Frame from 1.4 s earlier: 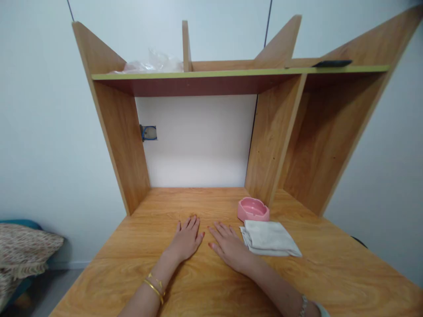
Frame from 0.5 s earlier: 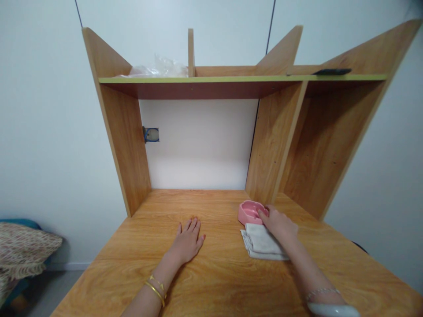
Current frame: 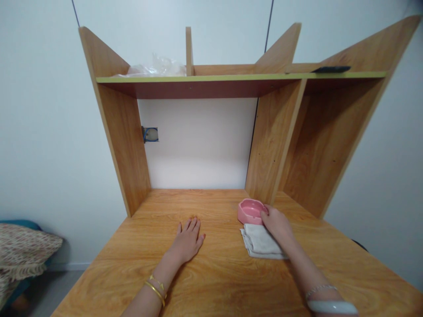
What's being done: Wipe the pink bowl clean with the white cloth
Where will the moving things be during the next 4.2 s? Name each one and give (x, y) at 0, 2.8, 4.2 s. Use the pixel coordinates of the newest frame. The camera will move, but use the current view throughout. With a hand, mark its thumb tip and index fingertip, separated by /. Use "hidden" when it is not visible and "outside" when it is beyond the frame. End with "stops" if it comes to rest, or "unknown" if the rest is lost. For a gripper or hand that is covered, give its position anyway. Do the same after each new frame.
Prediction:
pink bowl: (252, 211) (157, 213) (157, 212)
white cloth: (264, 242) (265, 245) (228, 245)
left hand: (204, 236)/(200, 223) (147, 213)/(152, 217) (212, 230)/(199, 247)
right hand: (264, 212)/(261, 209) (247, 221)/(254, 226) (236, 224)/(236, 220)

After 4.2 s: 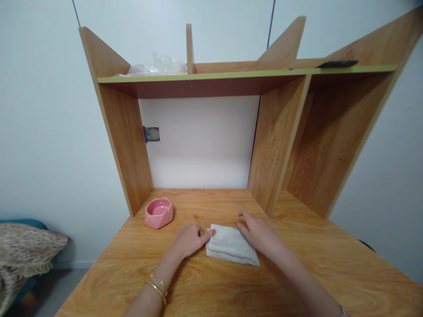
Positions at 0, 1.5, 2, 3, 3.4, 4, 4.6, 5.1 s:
white cloth: (231, 245) hidden (155, 240) stops
right hand: (238, 224)/(238, 220) (231, 239)/(227, 222) (231, 239)/(227, 222) (219, 244)/(221, 225) (219, 244)/(221, 225) unknown

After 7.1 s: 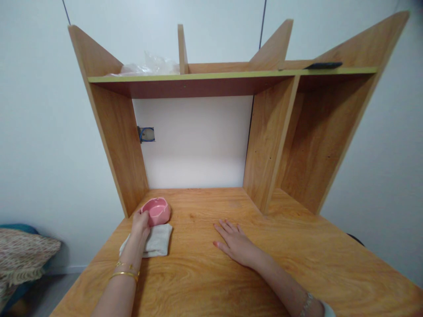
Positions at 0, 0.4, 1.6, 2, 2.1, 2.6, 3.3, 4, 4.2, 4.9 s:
pink bowl: (156, 211) hidden (201, 219) (202, 219) (202, 219) (203, 225) (202, 219) stops
white cloth: (151, 240) (151, 240) (151, 240) (151, 240) (151, 240) (167, 195) (225, 215) (258, 199) (250, 199) (229, 225)
right hand: (214, 242)/(215, 227) (214, 242)/(216, 227) (223, 219)/(214, 212) (155, 250)/(161, 241) unknown

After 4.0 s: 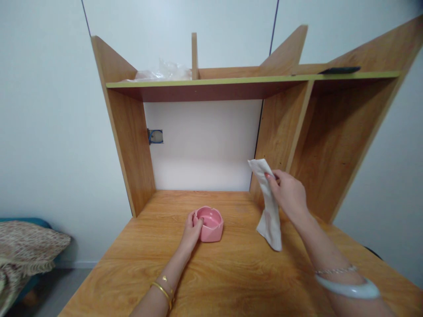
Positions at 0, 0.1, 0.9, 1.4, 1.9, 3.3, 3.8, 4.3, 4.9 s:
pink bowl: (209, 224) (209, 224) (210, 225) (212, 224) (219, 213) (220, 211) (217, 214) (214, 221) (216, 212)
white cloth: (269, 206) (261, 205) (237, 231) (243, 230) (244, 234) (234, 231) (234, 235) (234, 233) (234, 237)
left hand: (203, 219)/(200, 212) (202, 218)/(199, 212) (204, 222)/(203, 209) (212, 221)/(199, 203) (225, 235)/(206, 211) (222, 231)/(204, 206) (220, 234)/(206, 208) (213, 225)/(200, 204) (221, 232)/(207, 208)
right hand: (268, 175)/(267, 177) (248, 182)/(247, 184) (215, 224)/(222, 208) (224, 225)/(231, 209) (223, 219)/(229, 208) (229, 218)/(237, 204) (221, 217)/(238, 202) (226, 217)/(232, 202) (222, 218)/(231, 205)

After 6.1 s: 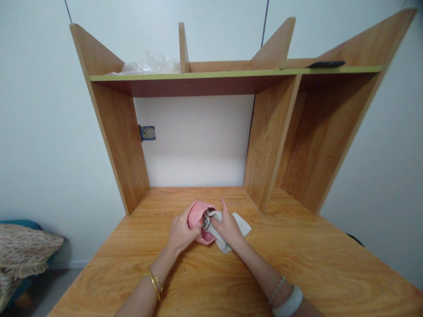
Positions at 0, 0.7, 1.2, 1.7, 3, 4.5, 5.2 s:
pink bowl: (202, 221) (209, 208) (209, 216) (205, 216) (206, 211) stops
left hand: (200, 222)/(197, 202) (212, 224)/(197, 203) (208, 229)/(199, 204) (202, 215)/(192, 197) (209, 224)/(196, 202) (211, 226)/(198, 200) (209, 219)/(193, 199)
right hand: (213, 219)/(220, 200) (219, 212)/(224, 199) (216, 215)/(225, 196) (218, 216)/(222, 199) (215, 217)/(224, 201) (218, 213)/(229, 195) (221, 214)/(228, 196)

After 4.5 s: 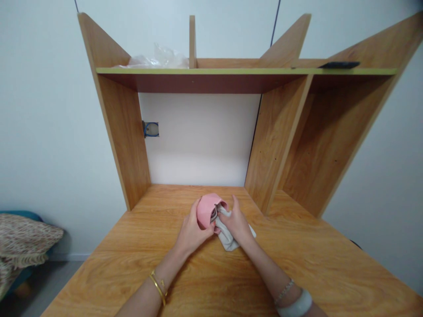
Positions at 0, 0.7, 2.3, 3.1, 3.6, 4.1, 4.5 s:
left hand: (213, 225)/(201, 198) (211, 218)/(195, 198) (218, 224)/(203, 201) (207, 226)/(197, 196) (206, 217)/(193, 193) (214, 221)/(198, 199) (210, 225)/(203, 199)

